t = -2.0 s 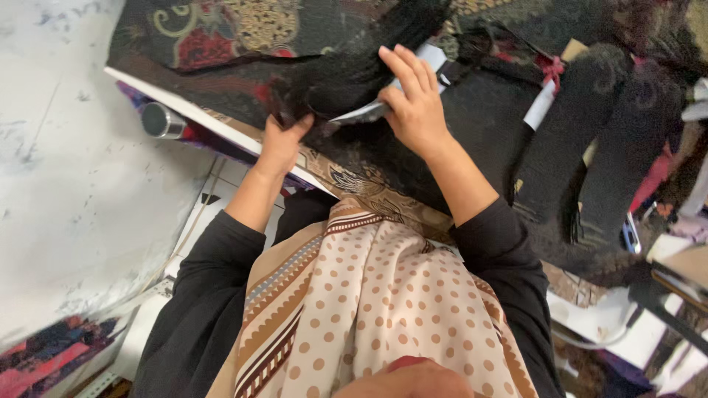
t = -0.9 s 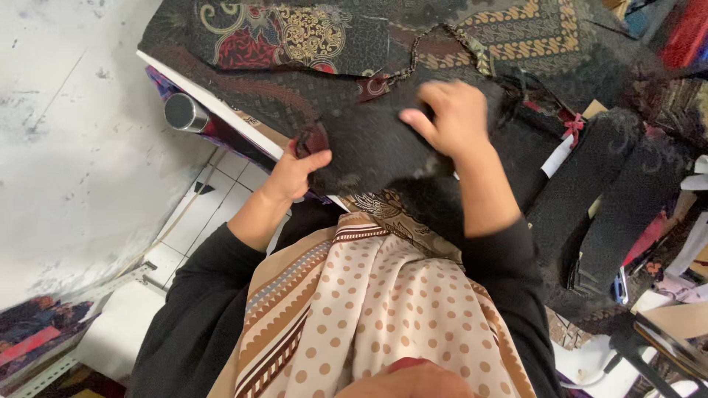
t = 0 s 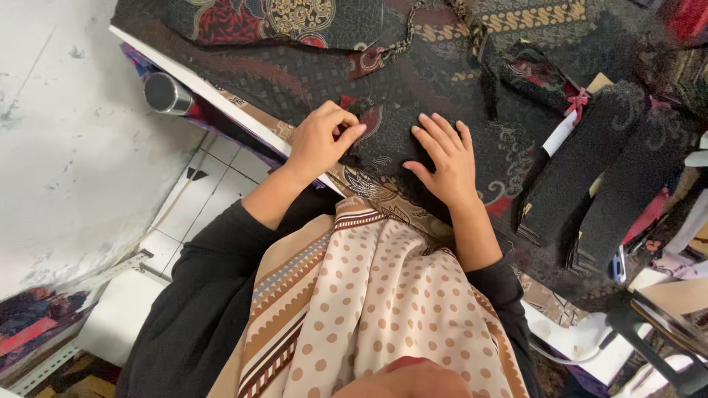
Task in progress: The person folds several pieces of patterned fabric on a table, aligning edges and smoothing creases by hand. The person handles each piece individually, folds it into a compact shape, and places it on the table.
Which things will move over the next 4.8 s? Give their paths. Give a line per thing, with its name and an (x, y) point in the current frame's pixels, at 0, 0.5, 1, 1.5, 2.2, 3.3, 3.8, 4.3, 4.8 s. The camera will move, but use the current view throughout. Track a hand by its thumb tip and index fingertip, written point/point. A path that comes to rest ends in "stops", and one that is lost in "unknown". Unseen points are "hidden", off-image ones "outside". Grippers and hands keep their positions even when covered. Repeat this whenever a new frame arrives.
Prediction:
left hand: (362, 128)/(354, 129) (351, 155)/(349, 156) (363, 149)/(355, 145) (371, 146)/(370, 134) (360, 152)/(358, 148) (359, 185)/(354, 169) (363, 151)/(348, 151) (363, 150)/(360, 132) (361, 180)/(365, 175)
right hand: (406, 164)/(416, 127) (454, 154)/(463, 129) (419, 169)/(423, 138) (398, 180)/(426, 127) (417, 166)/(417, 154) (417, 172)/(413, 168) (417, 172)/(413, 166) (417, 172)/(418, 165) (420, 178)/(419, 174)

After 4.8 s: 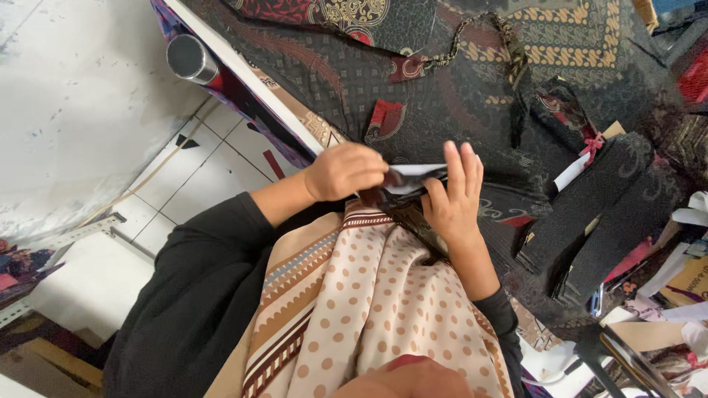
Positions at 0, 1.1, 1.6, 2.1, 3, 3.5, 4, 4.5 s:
stack of black batik fabric pieces with red corners: (456, 175) (470, 158) (464, 157) (467, 178) (456, 158) (460, 156) (468, 166) (464, 166)
bundle of black batik strips with red ends: hidden (462, 215) (486, 225) (492, 140) (398, 52) stops
left hand: (374, 181)/(379, 176) (459, 342)/(487, 353) (415, 250)/(454, 192) (366, 114)/(365, 97) (375, 130)/(377, 104) (399, 135)/(392, 115) (423, 122)/(412, 119) (409, 138)/(398, 124)
right hand: (431, 187)/(432, 183) (429, 195)/(428, 176) (424, 207)/(425, 188) (539, 188)/(565, 173) (430, 182)/(448, 152) (415, 166)/(438, 132) (401, 191)/(445, 125) (442, 154)/(451, 132)

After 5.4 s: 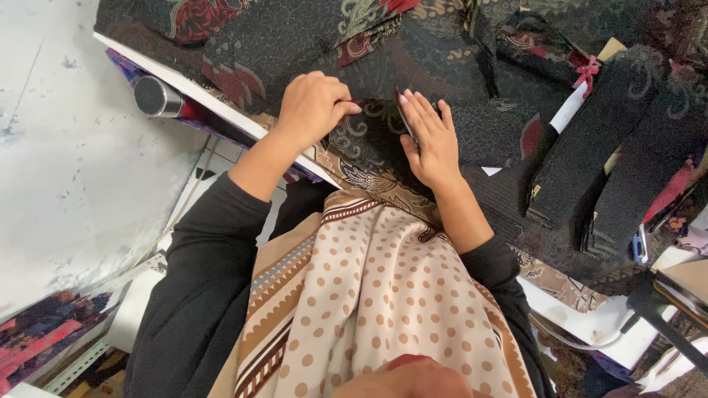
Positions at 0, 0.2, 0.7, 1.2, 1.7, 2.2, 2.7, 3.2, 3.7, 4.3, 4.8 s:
black fabric piece with white backing: hidden hidden hidden (438, 124) (631, 142) hidden hidden hidden hidden hidden hidden
left hand: (357, 111)/(342, 104) (362, 112)/(346, 107) (359, 90)/(353, 78) (371, 90)/(381, 68) (367, 114)/(351, 109) (359, 102)/(358, 95) (368, 92)/(375, 79) (363, 113)/(349, 96) (367, 95)/(360, 96) (363, 114)/(350, 101) (376, 88)/(377, 90)
right hand: (404, 137)/(404, 99) (404, 137)/(404, 99) (401, 140)/(406, 97) (402, 140)/(422, 107) (625, 138)/(656, 126) (419, 142)/(406, 101) (416, 128)/(418, 104) (427, 123)/(428, 111) (413, 126)/(416, 99) (414, 124)/(419, 99) (396, 144)/(403, 102)

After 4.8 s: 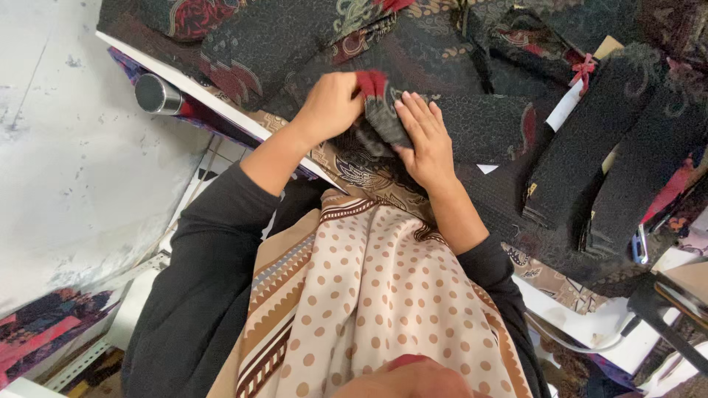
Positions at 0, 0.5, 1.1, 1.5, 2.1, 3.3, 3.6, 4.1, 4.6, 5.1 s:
left hand: (373, 89)/(375, 91) (369, 119)/(357, 102) (382, 84)/(386, 97) (348, 101)/(344, 111) (346, 132)/(335, 104) (366, 112)/(353, 105) (367, 104)/(352, 105) (374, 94)/(376, 66) (359, 113)/(346, 101) (356, 107)/(355, 91)
right hand: (395, 144)/(401, 102) (411, 127)/(414, 97) (383, 154)/(402, 100) (407, 133)/(408, 99) (407, 130)/(407, 101) (413, 129)/(413, 101) (411, 131)/(410, 102) (401, 148)/(405, 103) (416, 125)/(419, 96) (414, 134)/(411, 97)

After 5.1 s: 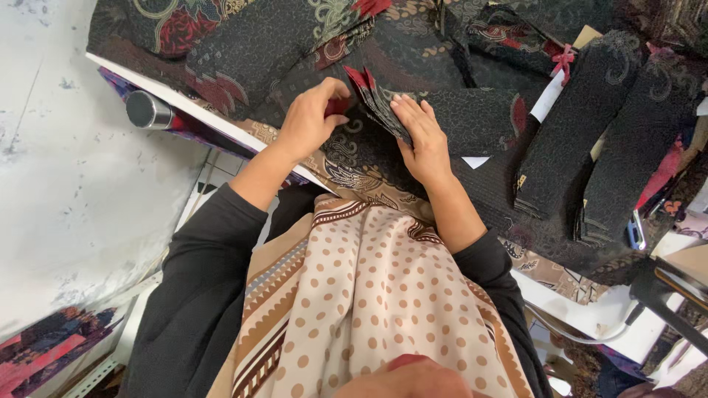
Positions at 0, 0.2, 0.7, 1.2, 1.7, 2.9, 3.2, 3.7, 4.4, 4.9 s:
left hand: (342, 115)/(339, 100) (348, 104)/(346, 95) (350, 99)/(343, 89) (365, 100)/(360, 63) (350, 119)/(335, 107) (348, 115)/(338, 113) (349, 111)/(346, 107) (355, 85)/(350, 87) (360, 102)/(357, 58) (351, 116)/(339, 111)
right hand: (400, 138)/(394, 102) (399, 139)/(393, 102) (398, 140)/(392, 102) (389, 146)/(391, 104) (404, 125)/(410, 98) (397, 137)/(394, 101) (397, 140)/(392, 103) (395, 143)/(390, 104) (391, 147)/(389, 106) (401, 129)/(399, 101)

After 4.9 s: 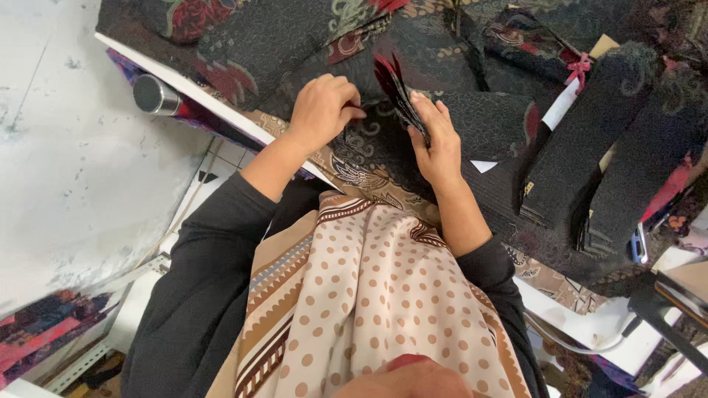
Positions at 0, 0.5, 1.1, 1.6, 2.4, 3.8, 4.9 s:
left hand: (363, 111)/(351, 104) (361, 93)/(355, 91) (353, 112)/(342, 99) (359, 106)/(354, 101) (358, 116)/(346, 108) (355, 111)/(347, 99) (350, 96)/(341, 82)
right hand: (413, 126)/(414, 98) (408, 141)/(405, 101) (408, 129)/(411, 97) (408, 141)/(406, 102) (412, 134)/(413, 98) (411, 138)/(410, 100) (408, 130)/(411, 96)

